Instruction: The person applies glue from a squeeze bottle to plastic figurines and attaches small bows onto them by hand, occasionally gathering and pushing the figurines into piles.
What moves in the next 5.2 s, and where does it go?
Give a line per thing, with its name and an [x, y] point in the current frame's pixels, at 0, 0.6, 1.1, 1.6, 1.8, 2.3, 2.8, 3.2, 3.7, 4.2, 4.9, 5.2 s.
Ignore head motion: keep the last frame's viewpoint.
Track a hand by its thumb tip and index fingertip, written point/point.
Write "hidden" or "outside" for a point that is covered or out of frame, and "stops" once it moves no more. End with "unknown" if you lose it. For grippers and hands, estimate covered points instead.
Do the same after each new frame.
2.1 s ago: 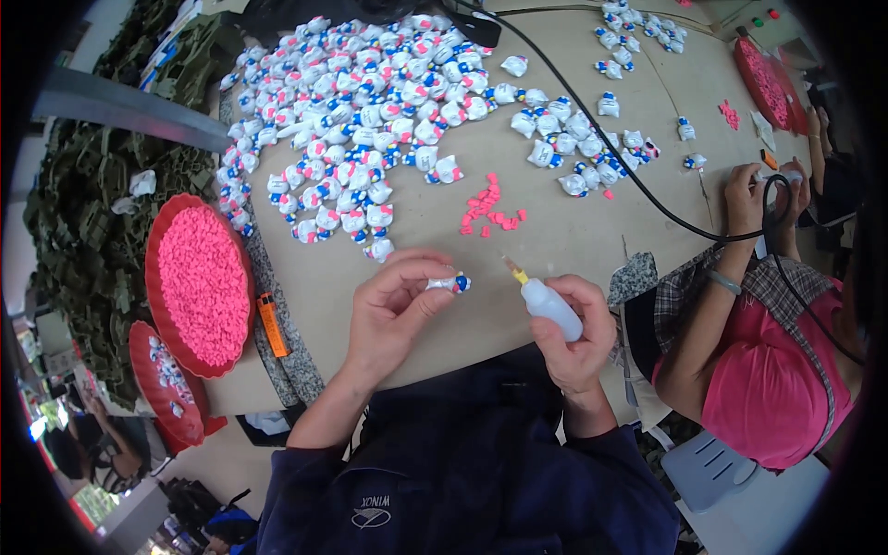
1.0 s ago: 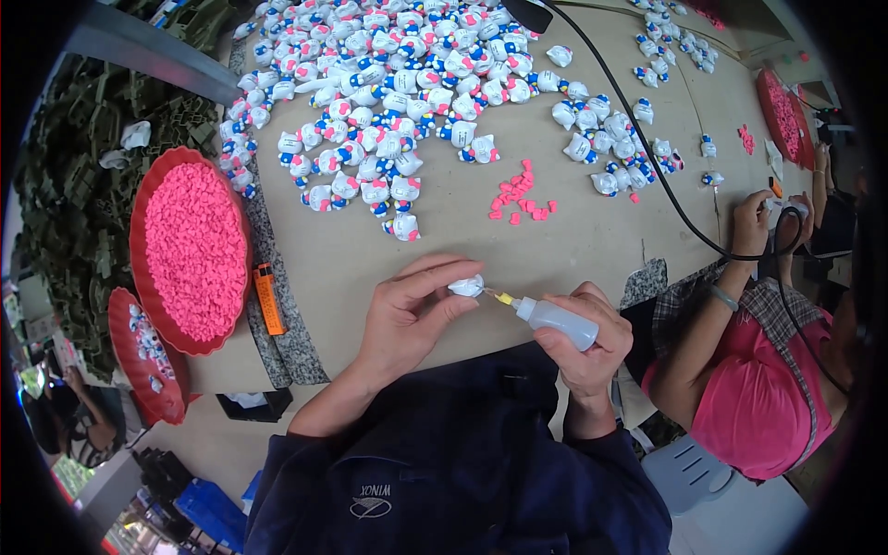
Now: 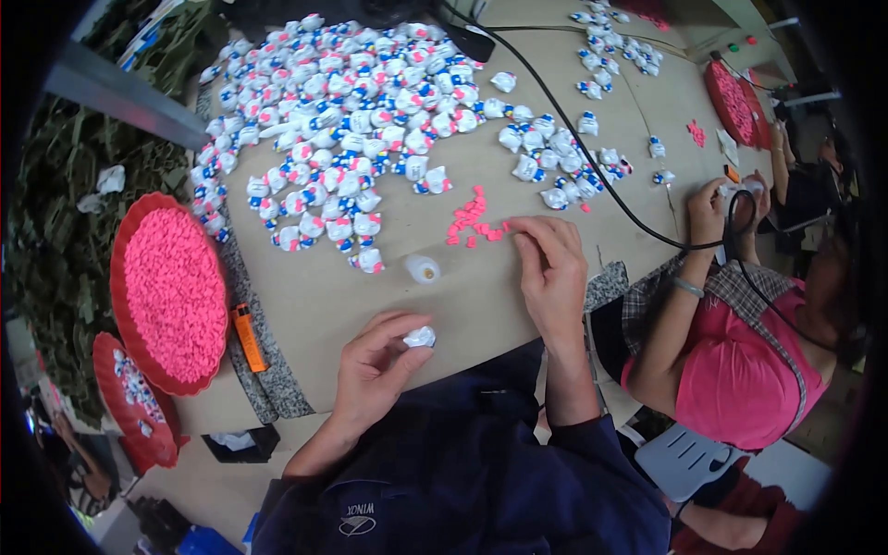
glue squeeze bottle: [422, 269] [422, 269] [422, 269] [422, 269] [422, 269] [522, 280] [566, 317] [531, 346] [526, 345] [530, 341] [454, 278] [438, 278]
white and blue cat figurine: [419, 337] [447, 328] [448, 330] [431, 334] [371, 282] [380, 289] stops
white and blue cat figurine: [527, 169] [527, 169] [527, 169] [527, 169] [527, 169] [508, 208] [483, 256] [440, 318] [442, 315] [441, 311] [417, 331] [418, 336]
small pink bow: [505, 226] [472, 332] [462, 333] hidden hidden hidden hidden hidden hidden hidden hidden hidden
left hand: [427, 354]/[427, 319] [454, 342]/[449, 309] [456, 345]/[453, 314] [432, 341]/[431, 315] [376, 298]/[370, 270] [506, 185]/[517, 158] [474, 260]/[482, 233] [432, 331]/[440, 301] [436, 327]/[441, 297] [435, 326]/[440, 295] [413, 343]/[415, 313] [414, 346]/[416, 318]
right hand: [519, 239]/[518, 224] [480, 333]/[484, 315] [469, 336]/[468, 322] [453, 335]/[459, 324] [446, 298]/[462, 270] [507, 294]/[524, 265] [537, 327]/[557, 293] [500, 360]/[518, 319] [498, 356]/[512, 319] [502, 353]/[515, 319] [449, 288]/[459, 262] [477, 279]/[485, 255]

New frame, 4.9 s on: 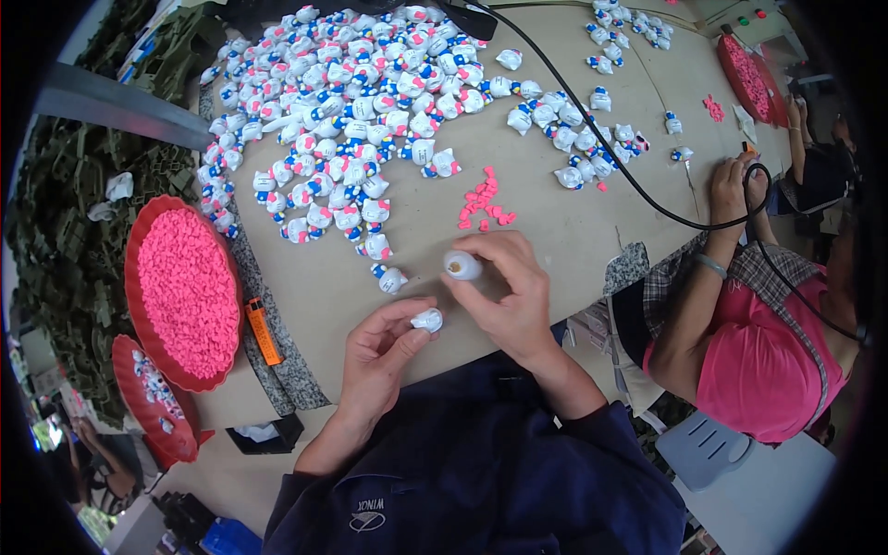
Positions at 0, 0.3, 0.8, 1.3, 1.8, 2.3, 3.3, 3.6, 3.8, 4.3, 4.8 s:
glue squeeze bottle: [462, 265] [446, 265] [446, 265] [446, 265] [446, 265] [573, 272] [542, 331] [547, 330] [548, 326] [480, 272] [465, 272]
white and blue cat figurine: [427, 321] [429, 325] [455, 314] [464, 323] [412, 276] [403, 249] stops
white and blue cat figurine: hidden hidden hidden hidden hidden hidden [457, 305] [457, 302] [455, 301] [444, 318] [443, 319]
small pink bow: [512, 216] [512, 216] [479, 319] [473, 325] hidden hidden hidden hidden hidden hidden hidden
left hand: [424, 333]/[425, 302] [425, 336]/[426, 307] [452, 328]/[455, 297] [461, 335]/[467, 305] [416, 298]/[415, 263] [553, 195]/[559, 166] [470, 320]/[467, 285] [473, 319]/[468, 283] [470, 317]/[465, 280] [455, 335]/[448, 297] [448, 338]/[446, 300]
right hand: [459, 276]/[467, 248] [487, 265]/[494, 240] [491, 313]/[491, 297] [481, 322]/[484, 312] [467, 294]/[478, 268] [548, 281]/[569, 248] [515, 344]/[528, 308] [521, 342]/[533, 307] [524, 337]/[535, 305] [468, 288]/[481, 252] [512, 236]/[511, 219]

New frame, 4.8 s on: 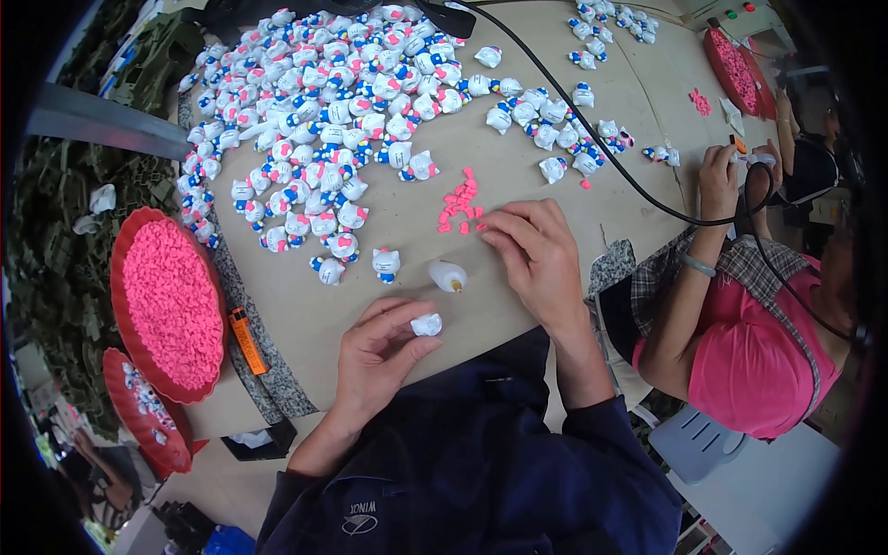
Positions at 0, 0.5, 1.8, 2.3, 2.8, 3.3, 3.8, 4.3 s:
glue squeeze bottle: [447, 276] [447, 276] [482, 275] [599, 298] [532, 342] [529, 339] [541, 318] [459, 271]
white and blue cat figurine: [426, 325] [438, 321] hidden [398, 269] stops
white and blue cat figurine: [554, 169] [554, 169] [554, 169] [535, 214] [436, 314] [438, 311] [431, 309] [400, 335]
left hand: [432, 343]/[429, 305] [446, 339]/[437, 308] [442, 227]/[433, 195] [538, 235]/[539, 202] [454, 331]/[447, 293] [455, 328]/[449, 293] [445, 327]/[440, 292] [408, 350]/[400, 315]
right hand: [495, 238]/[493, 221] [486, 303]/[483, 295] [466, 287]/[481, 257] [563, 309]/[588, 273] [504, 362]/[520, 312] [504, 346]/[515, 313] [512, 333]/[525, 294] [489, 285]/[506, 253]

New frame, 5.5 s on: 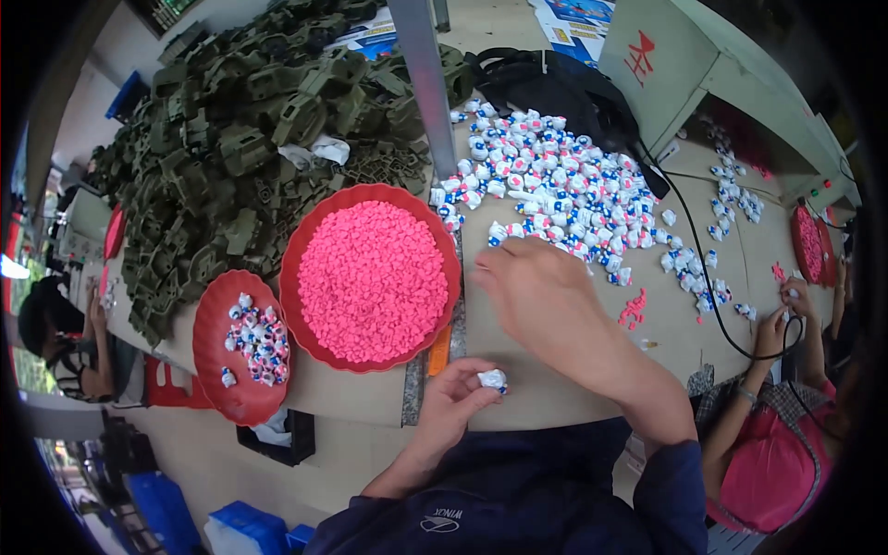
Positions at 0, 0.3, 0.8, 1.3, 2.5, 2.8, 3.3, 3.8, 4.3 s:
white and blue cat figurine: [493, 380] [441, 402] [330, 349] [323, 164] [579, 419] [617, 400] [596, 396] stops
small pink bow: [699, 319] [699, 319] [699, 319] [699, 319] [699, 319] [695, 316] [670, 341] [640, 387] [627, 390]
crumpled white tissue: [330, 148] [333, 148] [308, 136] [318, 146] [345, 152] stops
left hand: [493, 392]/[489, 366] [445, 411]/[439, 387] [324, 350]/[317, 323] [318, 166]/[312, 158] [570, 423]/[579, 398] [612, 408]/[619, 385] [594, 408]/[598, 383] stops
right hand: [483, 280]/[494, 274] [363, 161]/[365, 159] [319, 122]/[324, 123] [336, 147]/[334, 143] [664, 382]/[664, 382] [693, 326]/[695, 323] [672, 352]/[674, 345] [634, 392]/[638, 383] [617, 398]/[620, 389]

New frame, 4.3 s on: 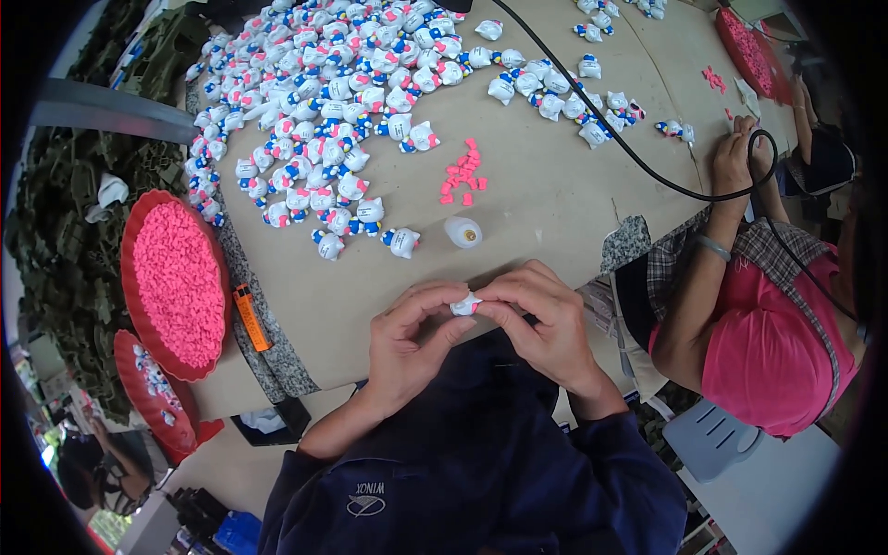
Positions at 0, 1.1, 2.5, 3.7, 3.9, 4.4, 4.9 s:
glue squeeze bottle: [463, 232] [463, 232] [503, 256] [542, 309] [546, 306] [451, 242] [449, 245]
white and blue cat figurine: [465, 305] [403, 240] [362, 266] stops
white and blue cat figurine: [502, 89] [502, 89] [445, 275] [443, 281] [442, 280] [434, 301] [438, 302]
left hand: [466, 323]/[464, 293] [399, 252]/[392, 223] [450, 297]/[452, 251] [453, 300]/[451, 257] [452, 301]/[450, 258] [443, 320]/[438, 278] [445, 321]/[435, 287]
right hand: [486, 307]/[485, 294] [463, 263]/[483, 225] [487, 275]/[498, 232] [516, 321]/[529, 285] [520, 318]/[532, 282] [463, 259]/[466, 225] [494, 191]/[492, 181]

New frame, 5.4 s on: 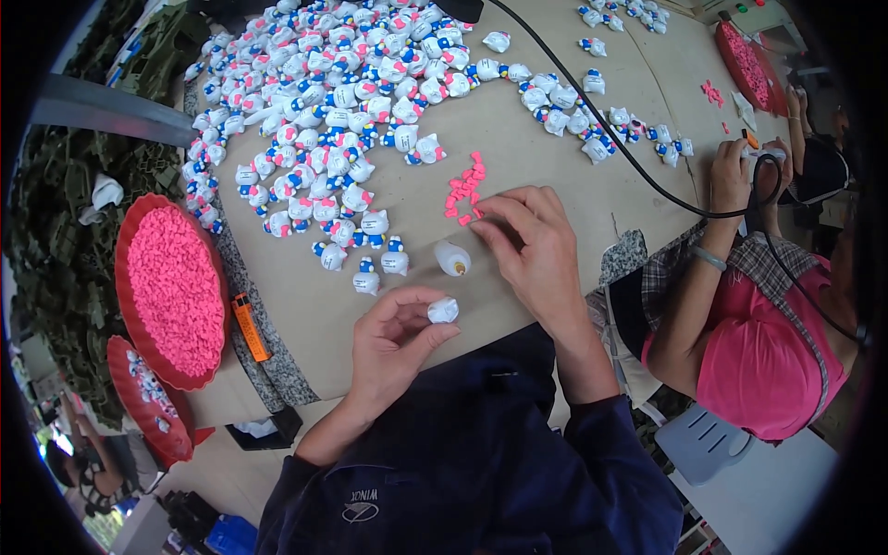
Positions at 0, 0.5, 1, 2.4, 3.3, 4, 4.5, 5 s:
glue squeeze bottle: [452, 258] [452, 258] [452, 258] [453, 259] [582, 265] [536, 316] [546, 310] [548, 325]
white and blue cat figurine: [443, 311] [455, 310] [461, 310] [357, 228] hidden [345, 271] stops
pair of white and blue cat figurines: hidden hidden hidden hidden [533, 159] [412, 295] [425, 310] [429, 306]
small pink bow: [476, 214] [470, 314] [469, 317] hidden hidden hidden hidden hidden
left hand: [451, 331]/[440, 294] [458, 327]/[455, 289] [463, 330]/[465, 293] [383, 225]/[368, 190] [559, 179]/[533, 163] [428, 303]/[425, 251] [411, 289]/[439, 272] [437, 307]/[437, 277]
right hand: [491, 221]/[490, 205] [485, 313]/[489, 290] [483, 314]/[488, 299] [447, 281]/[467, 241] [561, 270]/[583, 239] [505, 327]/[522, 285] [518, 322]/[531, 283] [519, 340]/[531, 294]

